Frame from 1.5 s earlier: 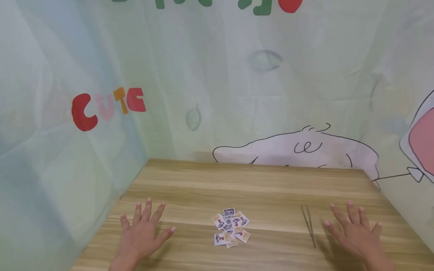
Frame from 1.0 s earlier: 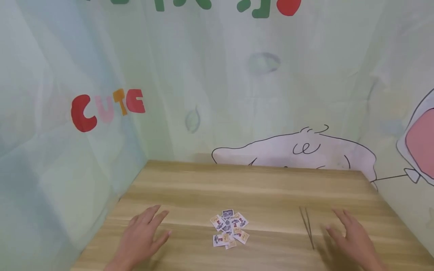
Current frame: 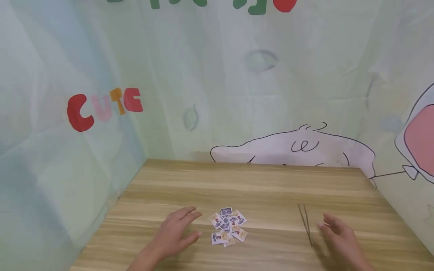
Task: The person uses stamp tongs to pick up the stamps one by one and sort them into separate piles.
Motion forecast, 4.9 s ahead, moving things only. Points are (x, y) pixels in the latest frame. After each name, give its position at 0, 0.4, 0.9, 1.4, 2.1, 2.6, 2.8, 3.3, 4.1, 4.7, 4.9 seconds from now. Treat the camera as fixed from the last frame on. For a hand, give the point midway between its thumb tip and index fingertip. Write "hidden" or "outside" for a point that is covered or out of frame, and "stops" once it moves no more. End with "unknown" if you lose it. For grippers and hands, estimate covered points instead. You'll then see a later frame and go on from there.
metal stamp tongs: (306, 224) (306, 224) (306, 224) (306, 223) (305, 221) (304, 221) (302, 220) (300, 219) (299, 220) (301, 216) (301, 215)
left hand: (194, 221) (200, 225) (205, 228) (210, 231) (216, 232) (218, 234) (218, 234) (221, 234) stops
right hand: (312, 216) (305, 216) (298, 217) (297, 218) (295, 219) (294, 220) (293, 219) (292, 220) (292, 222) (297, 219) (297, 217)

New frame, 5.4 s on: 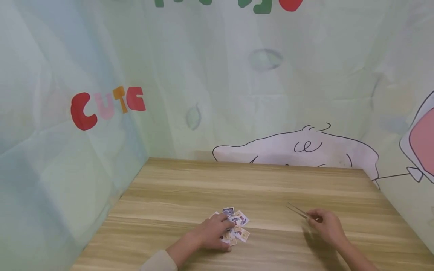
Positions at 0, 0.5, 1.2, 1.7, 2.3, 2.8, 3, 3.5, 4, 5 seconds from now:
metal stamp tongs: (303, 214) (302, 216) (294, 218) (286, 223) (276, 224) (271, 224) (268, 224) (261, 225) (258, 226) (254, 224)
right hand: (298, 216) (298, 217) (288, 219) (281, 222) (271, 223) (265, 223) (262, 223) (257, 224) (254, 226) (251, 224)

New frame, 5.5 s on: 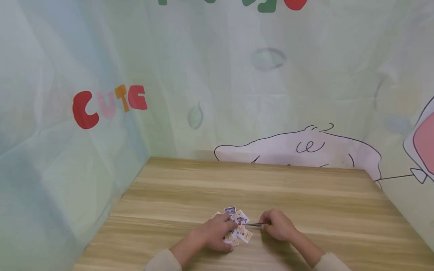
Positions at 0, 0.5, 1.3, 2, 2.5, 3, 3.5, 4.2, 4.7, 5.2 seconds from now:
metal stamp tongs: (257, 224) (261, 224) (262, 213) (258, 204) (254, 202) (248, 198) (244, 197) (243, 194) (244, 197) (246, 198)
orange and white stamp: (241, 223) (244, 222) (246, 208) (243, 200) (239, 197) (233, 192) (230, 190) (230, 188) (232, 191) (232, 193)
left hand: (227, 235) (226, 235) (227, 235) (223, 229) (219, 225) stops
right hand: (253, 224) (258, 225) (260, 215) (255, 206) (251, 203) (244, 200) (239, 198) (237, 196) (240, 198) (242, 200)

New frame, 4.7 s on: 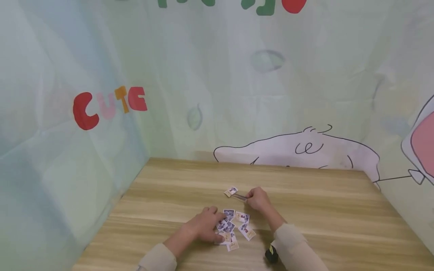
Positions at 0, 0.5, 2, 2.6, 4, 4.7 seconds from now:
metal stamp tongs: (243, 198) (245, 199) (249, 215) (247, 214) (251, 214) (264, 213)
dark blue stamp: (229, 213) (229, 213) (229, 213) (229, 213) (233, 208) (246, 205)
left hand: (218, 225) (218, 225) (219, 225) (219, 225) (222, 226) (227, 223)
right hand: (239, 199) (241, 200) (247, 215) (244, 213) (248, 213) (260, 214)

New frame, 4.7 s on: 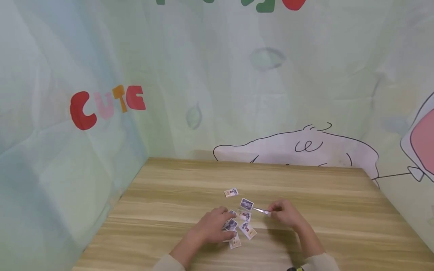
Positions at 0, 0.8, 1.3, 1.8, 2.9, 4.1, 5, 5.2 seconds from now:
metal stamp tongs: (265, 212) (281, 214) (288, 214) (296, 213) (318, 208) (322, 209) (323, 210) (319, 212)
dark blue stamp: (247, 204) (262, 205) (270, 204) (279, 203) (301, 198) stops
right hand: (260, 212) (275, 215) (282, 215) (291, 215) (313, 209) (316, 210) stops

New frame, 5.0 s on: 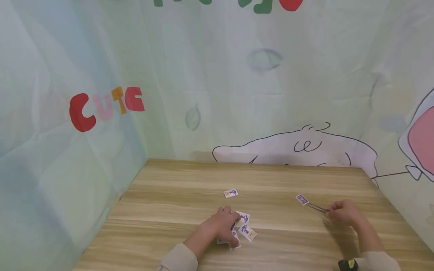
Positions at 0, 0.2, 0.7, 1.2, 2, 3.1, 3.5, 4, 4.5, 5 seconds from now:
metal stamp tongs: (322, 209) (319, 212) (310, 215) (302, 217) (288, 215) (270, 218) (266, 218) (263, 217) stops
right hand: (319, 212) (317, 213) (305, 218) (298, 218) (284, 216) (266, 217) (262, 218) (258, 217) stops

